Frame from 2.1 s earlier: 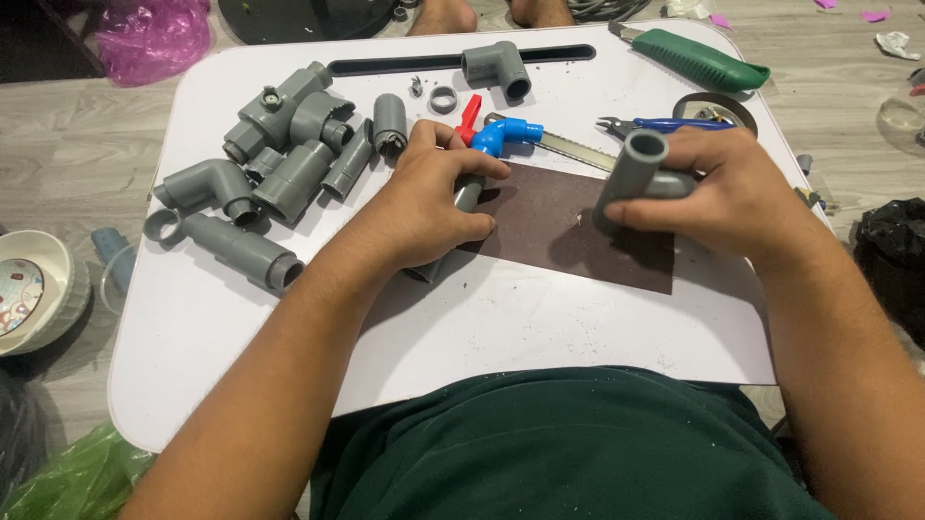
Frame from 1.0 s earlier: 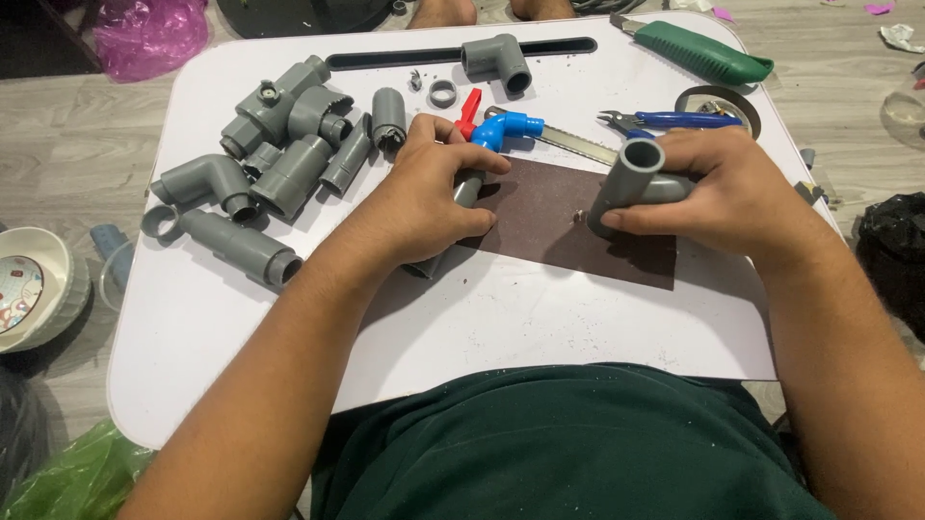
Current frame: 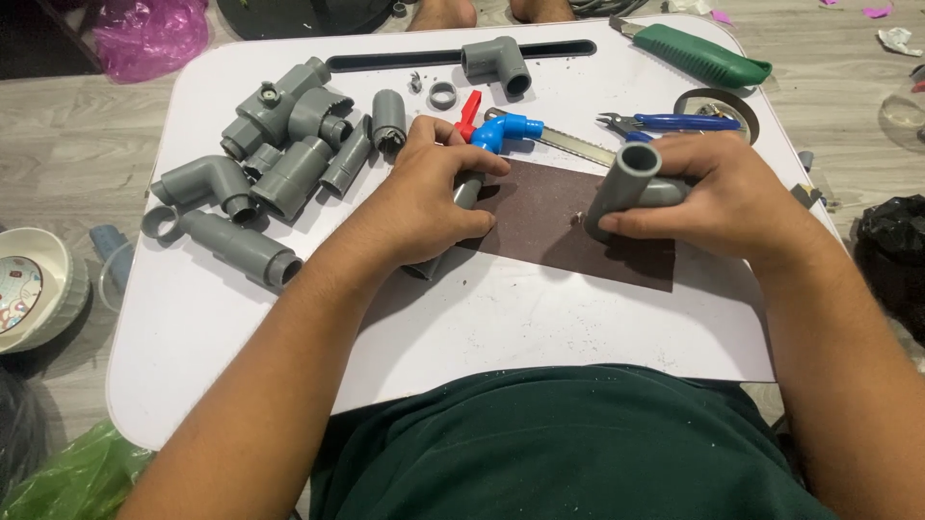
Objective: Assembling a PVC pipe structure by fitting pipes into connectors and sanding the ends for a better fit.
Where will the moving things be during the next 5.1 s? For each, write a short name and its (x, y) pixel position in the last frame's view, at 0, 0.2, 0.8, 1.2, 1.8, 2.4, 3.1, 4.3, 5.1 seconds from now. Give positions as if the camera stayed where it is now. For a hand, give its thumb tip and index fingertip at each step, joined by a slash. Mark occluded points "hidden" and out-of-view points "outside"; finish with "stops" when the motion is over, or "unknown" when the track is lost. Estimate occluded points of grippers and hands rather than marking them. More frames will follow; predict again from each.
grey PVC tee connector: (627, 189) (630, 173) (624, 173) (628, 185) (631, 180) (629, 171) (630, 182) (692, 212) (688, 205)
right hand: (607, 232)/(612, 207) (606, 214)/(616, 191) (604, 215)/(613, 191) (608, 226)/(612, 202) (611, 220)/(614, 192) (606, 205)/(617, 186) (610, 225)/(611, 199) (669, 243)/(667, 205) (663, 238)/(677, 199)

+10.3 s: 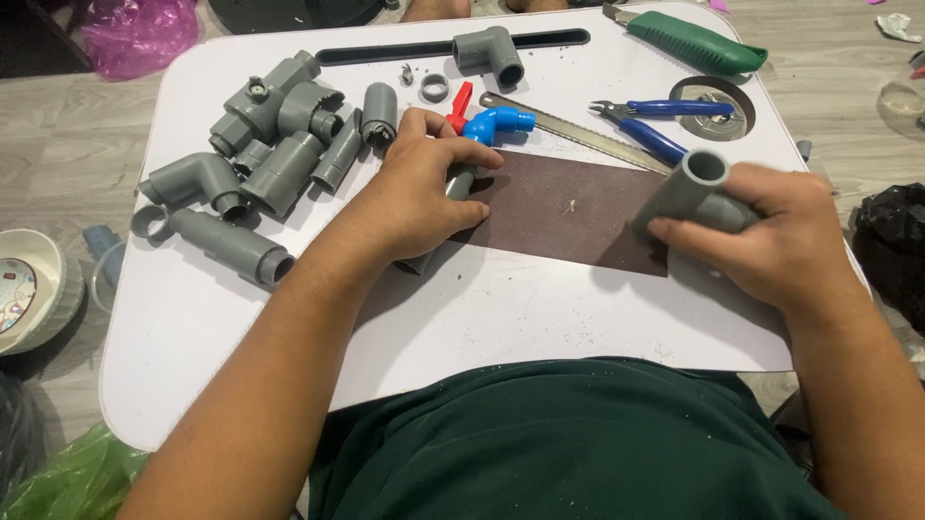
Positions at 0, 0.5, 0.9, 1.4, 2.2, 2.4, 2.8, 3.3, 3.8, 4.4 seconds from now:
grey PVC tee connector: (684, 196) (682, 199) (684, 216) (653, 186) (519, 195) (544, 188) (544, 185) (521, 188) (524, 187) (516, 174)
left hand: (485, 213)/(501, 164) (487, 212)/(500, 165) (489, 199)/(499, 158) (487, 181)/(497, 158) stops
right hand: (659, 233)/(670, 200) (657, 232)/(667, 200) (661, 254)/(662, 213) (643, 229)/(632, 196) (503, 225)/(497, 200) (528, 224)/(541, 210) (524, 220)/(549, 213) (510, 221)/(499, 190) (516, 218)/(503, 194) (510, 208)/(505, 183)

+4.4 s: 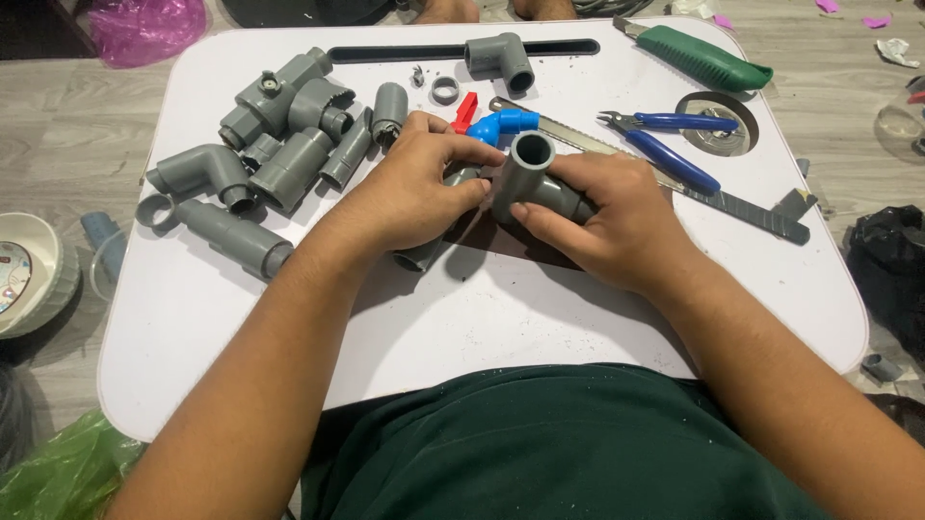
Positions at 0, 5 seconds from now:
grey PVC tee connector: (526, 179) (555, 159)
right hand: (518, 213)/(514, 188) (803, 133)/(812, 135)

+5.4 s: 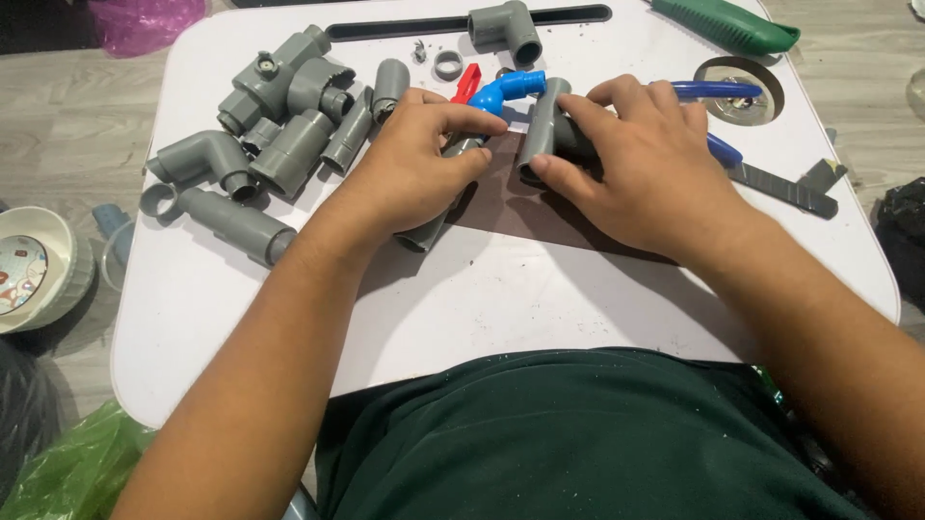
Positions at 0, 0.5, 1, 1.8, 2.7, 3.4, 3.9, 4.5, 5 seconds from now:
grey PVC tee connector: (546, 131) (559, 119) (555, 143) (558, 141) (533, 165) (528, 176) (504, 152) (501, 169) (501, 188)
grey pipe with blue tap and red handle: (461, 146) (458, 140) (458, 140) (462, 146) (479, 156) (475, 151) (464, 152) stops
brown sandpaper sheet: (561, 209) (561, 209) (561, 209) (561, 209) (546, 225) (542, 230) (543, 224) (542, 235) (546, 220)
left hand: (489, 151)/(507, 131) (480, 139)/(501, 119) (483, 142)/(499, 118) (488, 152)/(502, 126) (481, 139)/(498, 112) (477, 164)/(501, 111) (493, 160)/(510, 124) (478, 159)/(505, 126) (488, 164)/(500, 120)
right hand: (538, 162)/(561, 104) (575, 144)/(587, 78) (552, 162)/(551, 132) (542, 179)/(559, 164) (524, 193)/(539, 178) (519, 210)/(516, 183) (504, 193)/(501, 176) (491, 204)/(491, 184) (492, 217)/(502, 209)

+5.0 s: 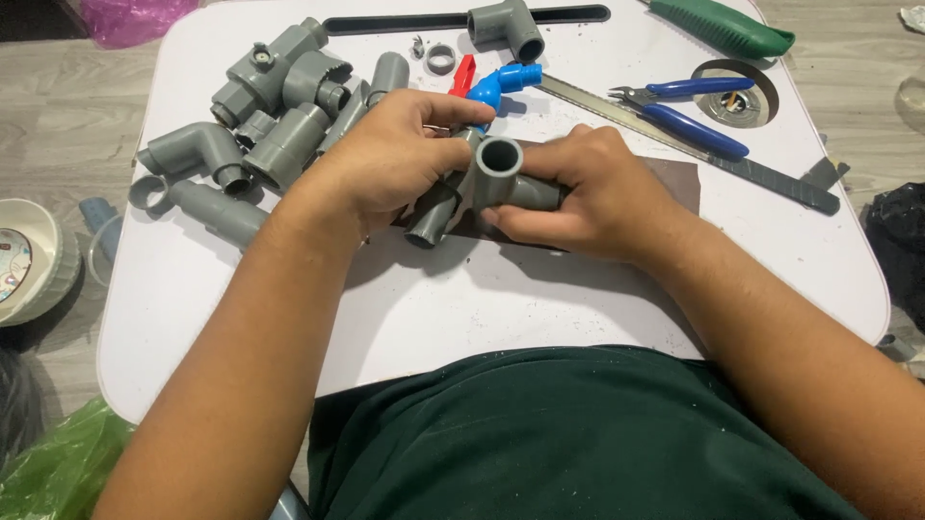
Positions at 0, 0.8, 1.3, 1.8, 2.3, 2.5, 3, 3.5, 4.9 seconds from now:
grey PVC tee connector: (499, 182) (503, 150) (496, 146) (480, 175) (491, 150) (478, 176) (485, 170) (476, 171) (482, 179)
grey pipe with blue tap and red handle: (464, 144) (456, 137) (455, 142) (448, 136) stops
brown sandpaper sheet: (543, 214) (538, 219) (536, 224) (543, 237) (539, 228) (538, 239) stops
left hand: (485, 157)/(498, 114) (450, 141)/(490, 98) (462, 172)/(489, 109) (460, 172)/(491, 120) (464, 169)/(494, 117) (461, 171)/(491, 119) (464, 173)/(492, 118) (461, 163)/(482, 108) (464, 167)/(485, 114)
right hand: (488, 212)/(499, 203) (489, 187)/(490, 135) (483, 171)/(488, 164) (476, 197)/(466, 161) (483, 181)/(479, 160) (470, 196)/(469, 165) (477, 199)/(473, 172) (466, 193)/(465, 161) (476, 211)/(470, 167)

